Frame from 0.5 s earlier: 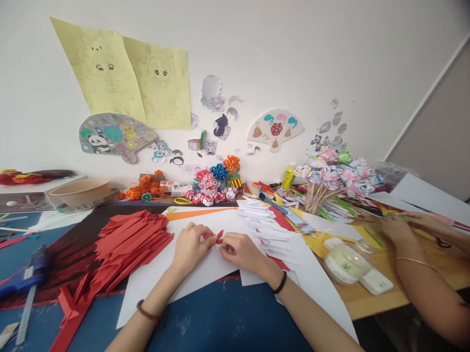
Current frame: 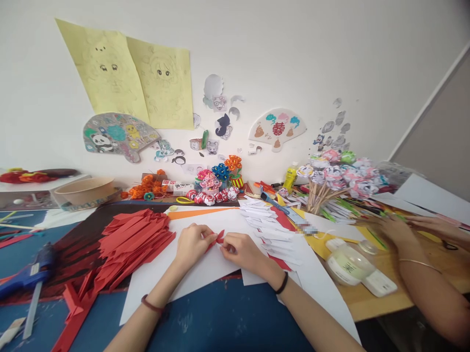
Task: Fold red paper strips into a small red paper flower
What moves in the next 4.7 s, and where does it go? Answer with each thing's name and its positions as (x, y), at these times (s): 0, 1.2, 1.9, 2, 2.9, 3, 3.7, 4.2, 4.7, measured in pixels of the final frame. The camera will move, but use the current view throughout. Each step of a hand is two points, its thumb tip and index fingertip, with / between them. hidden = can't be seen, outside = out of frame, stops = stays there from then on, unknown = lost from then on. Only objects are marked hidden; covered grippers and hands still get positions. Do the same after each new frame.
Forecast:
left hand: (216, 233)/(212, 240) (220, 238)/(217, 241) (222, 243)/(216, 242) (222, 242)/(217, 243) (215, 237)/(214, 240) (216, 238)/(214, 239) (217, 236)/(215, 238) stops
right hand: (224, 248)/(227, 253) (222, 244)/(225, 248) (223, 244)/(220, 238) (223, 244)/(220, 239) (221, 243)/(222, 239) (222, 243)/(221, 240) (224, 241)/(219, 241) (224, 238)/(221, 237) (211, 259)/(222, 245)

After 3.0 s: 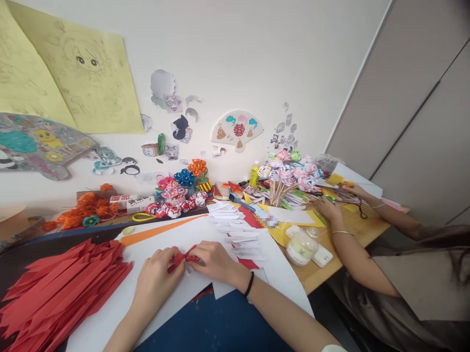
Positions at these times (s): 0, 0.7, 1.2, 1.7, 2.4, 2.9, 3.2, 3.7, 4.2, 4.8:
left hand: (182, 260)/(181, 261) (183, 257)/(181, 259) (183, 258)/(180, 260) (180, 256)/(176, 261) (183, 258)/(177, 268) (182, 257)/(175, 269) (185, 256)/(178, 267) (189, 261)/(180, 269) (189, 257)/(181, 267) (187, 258)/(182, 265)
right hand: (189, 264)/(189, 260) (191, 261)/(186, 262) (191, 258)/(188, 257) (178, 286)/(190, 265) (185, 269)/(190, 271) (188, 268)/(187, 270) (188, 267)/(190, 269) (192, 263)/(196, 268) stops

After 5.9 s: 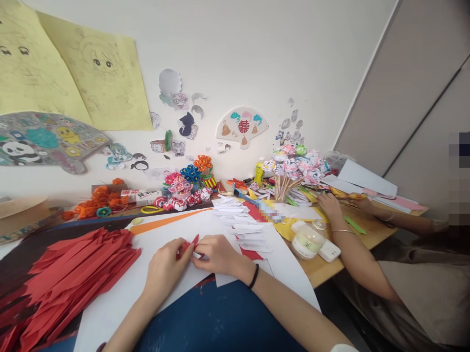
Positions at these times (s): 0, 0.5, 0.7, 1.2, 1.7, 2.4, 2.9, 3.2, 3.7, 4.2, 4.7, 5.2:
left hand: (193, 244)/(185, 255) (194, 243)/(186, 255) (194, 243)/(186, 255) (193, 244)/(185, 257) (193, 244)/(186, 257) (188, 245)/(192, 243) (196, 251)/(198, 244) (197, 250)/(201, 241) (188, 244)/(192, 238) (188, 245)/(190, 240) (188, 245)/(190, 241) (190, 246)/(194, 239)
right hand: (195, 256)/(202, 260) (197, 254)/(200, 258) (197, 254)/(201, 258) (197, 254)/(200, 258) (196, 252)/(199, 256) (209, 235)/(206, 240) (212, 236)/(208, 243) (211, 237)/(209, 244) (202, 234)/(201, 231) (198, 239)/(194, 239) (197, 241)/(194, 241) (201, 242)/(195, 241)

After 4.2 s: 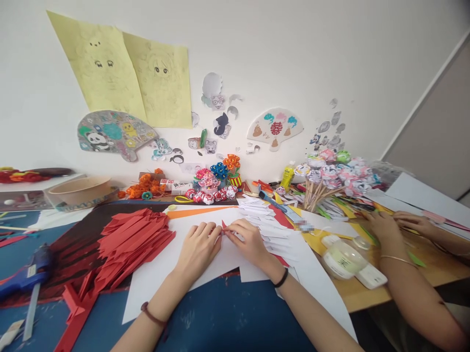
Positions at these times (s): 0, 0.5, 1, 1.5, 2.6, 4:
left hand: (219, 236)/(220, 232) (219, 236)/(220, 233) (220, 237)/(224, 232) (217, 238)/(225, 232) (222, 239)/(225, 233) (220, 245)/(218, 251)
right hand: (228, 232)/(224, 232) (227, 234)/(224, 233) (230, 236)/(225, 234) (230, 236)/(229, 239) (231, 236)/(230, 241) (230, 244)/(228, 251)

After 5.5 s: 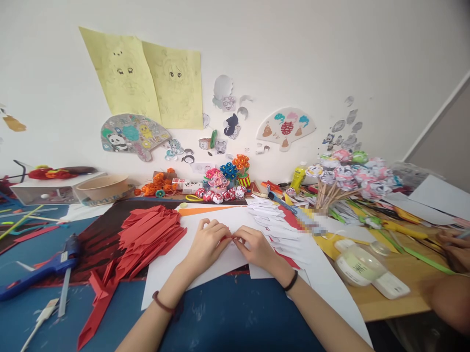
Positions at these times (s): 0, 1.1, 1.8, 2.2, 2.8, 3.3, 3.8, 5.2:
left hand: (231, 237)/(232, 240) (231, 236)/(230, 239) (229, 233)/(228, 238) (230, 234)/(227, 238) (226, 228)/(224, 236) (233, 234)/(230, 237) (231, 233)/(230, 239) (233, 240)/(234, 235)
right hand: (236, 241)/(232, 242) (233, 239)/(234, 241) (228, 246)/(234, 240) (234, 241)/(239, 248) (236, 244)/(241, 248) (236, 242)/(238, 246) (238, 246)/(241, 251) (239, 232)/(239, 237)

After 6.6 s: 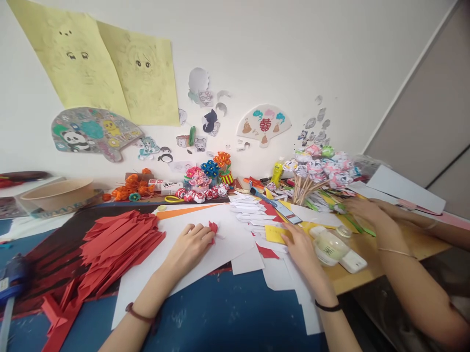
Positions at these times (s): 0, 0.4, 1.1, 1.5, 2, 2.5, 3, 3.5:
yellow paper piece: (276, 235) (286, 238) (334, 269) (343, 296) (324, 275) (304, 258) (294, 241) (300, 235)
right hand: (286, 232)/(282, 222) (299, 236)/(293, 233) (347, 261)/(341, 262) (352, 277)/(346, 279) (345, 273)/(337, 262) (318, 278)/(309, 269) (304, 258)/(295, 254) (294, 244)/(294, 243)

